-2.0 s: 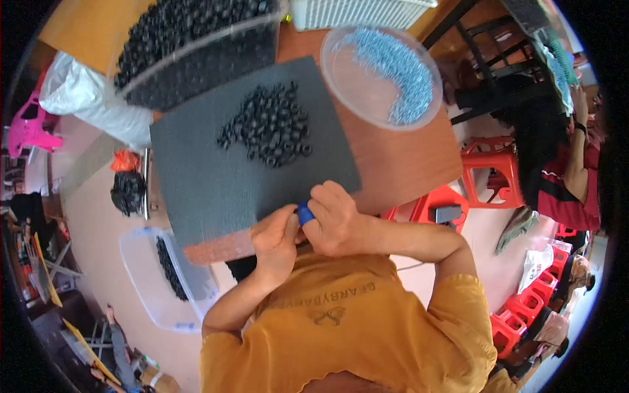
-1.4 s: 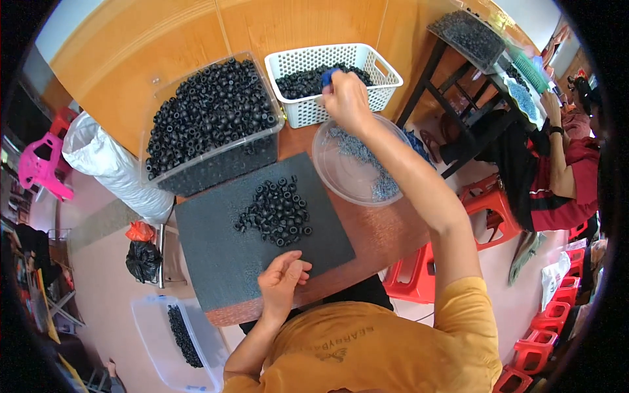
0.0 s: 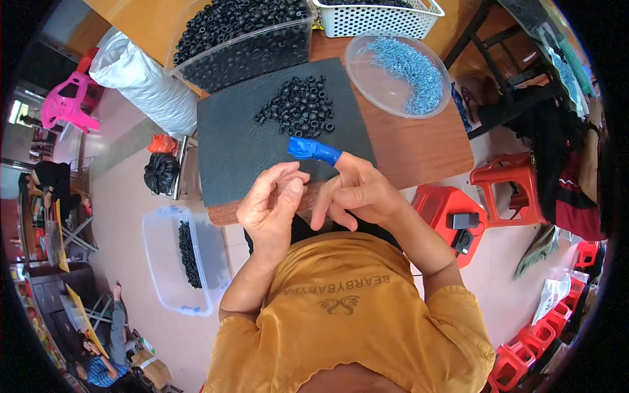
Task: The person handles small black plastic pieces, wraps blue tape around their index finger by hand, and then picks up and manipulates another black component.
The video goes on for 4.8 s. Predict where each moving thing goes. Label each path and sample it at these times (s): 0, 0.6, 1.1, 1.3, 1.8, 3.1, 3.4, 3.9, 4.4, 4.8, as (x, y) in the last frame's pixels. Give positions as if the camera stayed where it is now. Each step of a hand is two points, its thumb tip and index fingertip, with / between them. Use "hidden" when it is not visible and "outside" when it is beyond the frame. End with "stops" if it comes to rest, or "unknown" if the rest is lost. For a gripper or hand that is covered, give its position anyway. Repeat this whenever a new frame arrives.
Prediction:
blue tape strip: (301, 148) (302, 181) (313, 196) (312, 202) (316, 201) (304, 181) (304, 179) (304, 183) (300, 186) (298, 190)
left hand: (298, 182)/(291, 162) (303, 191)/(304, 191) (296, 203)/(285, 189) (302, 211)/(288, 189) (302, 201)/(296, 187) (308, 193)/(297, 184) (308, 190)/(300, 184) (310, 195)/(294, 192) (309, 196)/(294, 197) (306, 204)/(289, 201)
right hand: (340, 195)/(302, 151) (353, 224)/(303, 188) (376, 230)/(314, 198) (379, 237)/(313, 207) (403, 216)/(320, 212) (370, 177)/(307, 185) (369, 175)/(308, 183) (369, 175)/(306, 183) (371, 176)/(303, 187) (374, 173)/(302, 191)

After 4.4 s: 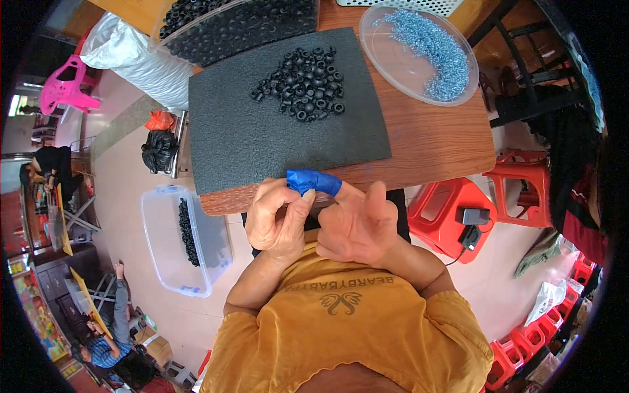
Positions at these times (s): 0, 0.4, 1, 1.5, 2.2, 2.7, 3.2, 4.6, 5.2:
blue tape strip: (300, 181) (297, 184) (294, 177) (296, 177) (294, 191) (299, 177) (292, 193) (305, 240) (304, 229)
left hand: (311, 191)/(293, 193) (306, 199)/(287, 196) (284, 187)/(288, 184) (286, 186)/(293, 186) (284, 191)/(283, 190) (295, 195)/(303, 187) (293, 203)/(288, 207) (282, 200)/(297, 219) (296, 219)/(295, 198)
right hand: (386, 175)/(303, 183) (389, 169)/(302, 188) (373, 170)/(296, 185) (363, 178)/(299, 183) (373, 178)/(299, 196) (381, 165)/(303, 186) (362, 177)/(304, 202) (331, 255)/(314, 251) (324, 247)/(307, 237)

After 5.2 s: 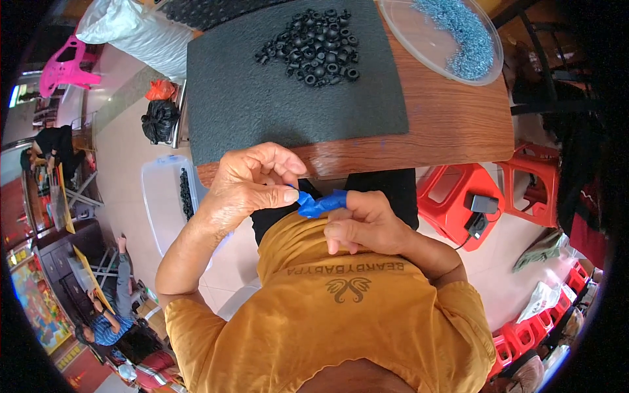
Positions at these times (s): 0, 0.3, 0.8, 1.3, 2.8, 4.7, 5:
blue tape strip: (309, 205) (308, 200) (312, 199) (323, 201) (330, 158) (320, 214) (267, 105)
left hand: (300, 195)/(301, 171) (288, 185)/(289, 172) (304, 235)/(307, 220) (321, 250)/(322, 239) (296, 240)/(298, 229) (276, 198)/(270, 193) (209, 151)/(211, 138)
right hand: (330, 227)/(311, 214) (328, 225)/(326, 226) (334, 206)/(317, 197) (339, 183)/(324, 193) (367, 179)/(330, 144) (389, 165)/(382, 238) (372, 202)/(360, 265)

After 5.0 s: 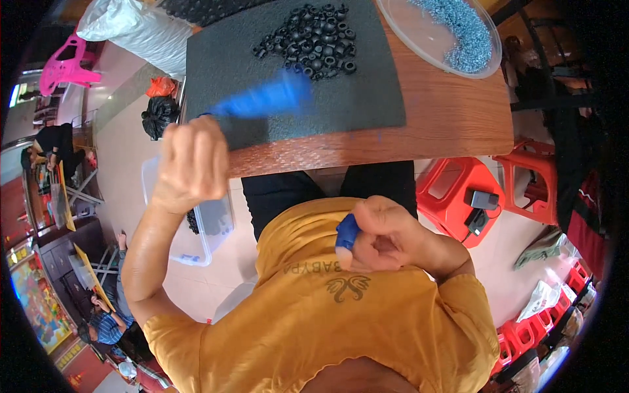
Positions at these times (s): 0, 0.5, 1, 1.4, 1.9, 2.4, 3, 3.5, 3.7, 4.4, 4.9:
blue tape strip: (263, 99) (287, 146) (272, 172) (275, 174) (279, 154) (272, 147) (275, 170) (270, 177) (266, 171) (279, 178) (296, 206)
left hand: (206, 145)/(208, 132) (241, 196)/(234, 186) (186, 205)/(179, 193) (176, 200)/(179, 183) (179, 171)/(189, 172) (180, 170)/(195, 163) (197, 161)/(201, 167) (183, 152)/(191, 158) (178, 149)/(186, 155) (186, 124)/(191, 130) (229, 148)/(230, 152)
right hand: (368, 195)/(356, 259) (384, 178)/(362, 174) (350, 189)/(346, 144) (351, 201)/(326, 143) (356, 186)/(331, 137) (330, 167)/(334, 127) (346, 180)/(344, 177) (333, 195)/(331, 204) (331, 203)/(331, 212) (335, 217)/(330, 225) (345, 247)/(334, 248)

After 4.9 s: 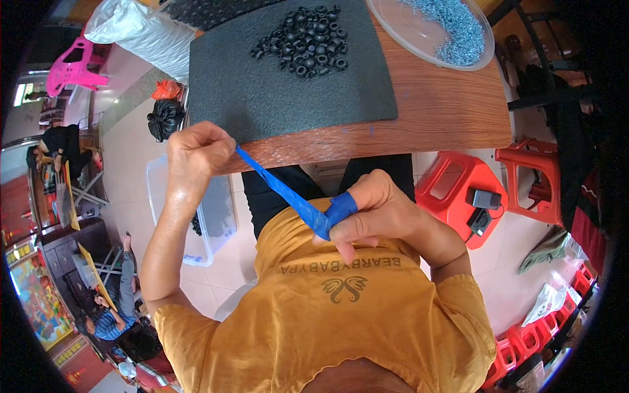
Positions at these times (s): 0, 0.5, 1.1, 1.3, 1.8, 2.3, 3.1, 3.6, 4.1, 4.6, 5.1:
blue tape strip: (290, 196) (313, 246) (335, 205) (333, 194) (331, 165) (339, 170) (330, 180) (328, 187) (328, 195) (320, 192) (330, 193)
left hand: (227, 141)/(229, 145) (274, 182)/(264, 183) (328, 206)/(314, 161) (330, 194)/(324, 161) (326, 196)/(328, 186) (328, 220)/(322, 218) (320, 254)/(322, 250) (317, 261)/(323, 258) (319, 266)/(325, 262) (301, 264)/(307, 261) (312, 264)/(320, 258)
right hand: (337, 234)/(326, 236) (361, 295)/(346, 289) (348, 234)/(329, 234) (354, 225)/(335, 227) (373, 171)/(336, 171) (366, 148)/(335, 144) (343, 170)/(328, 142) (339, 173)/(324, 152) (340, 164)/(324, 157) (331, 180)/(320, 160) (336, 157)/(336, 174)

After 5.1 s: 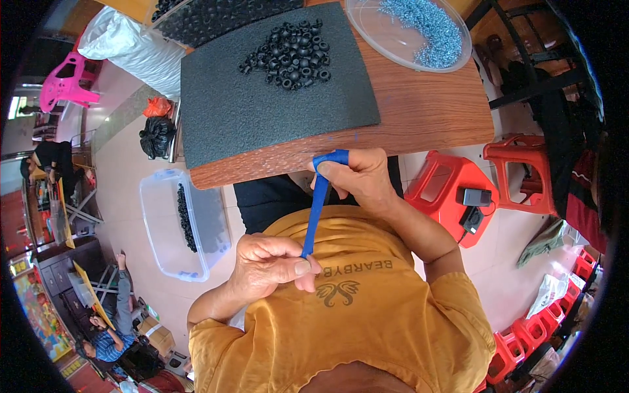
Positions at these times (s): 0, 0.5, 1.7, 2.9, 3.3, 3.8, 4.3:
blue tape strip: (318, 198) (306, 200) (304, 192) (331, 211) (334, 225) (321, 220) (321, 218)
left hand: (306, 268)/(312, 262) (289, 261)/(297, 256) (267, 137)/(276, 152) (272, 165)/(275, 167) (312, 232)/(321, 214) (298, 224)/(308, 211) (298, 218)/(306, 209)
right hand: (323, 164)/(324, 181) (317, 189)/(305, 179) (322, 234)/(321, 226) (352, 256)/(345, 243) (346, 255)/(337, 244) (343, 258)/(333, 247) (343, 259)/(334, 243)

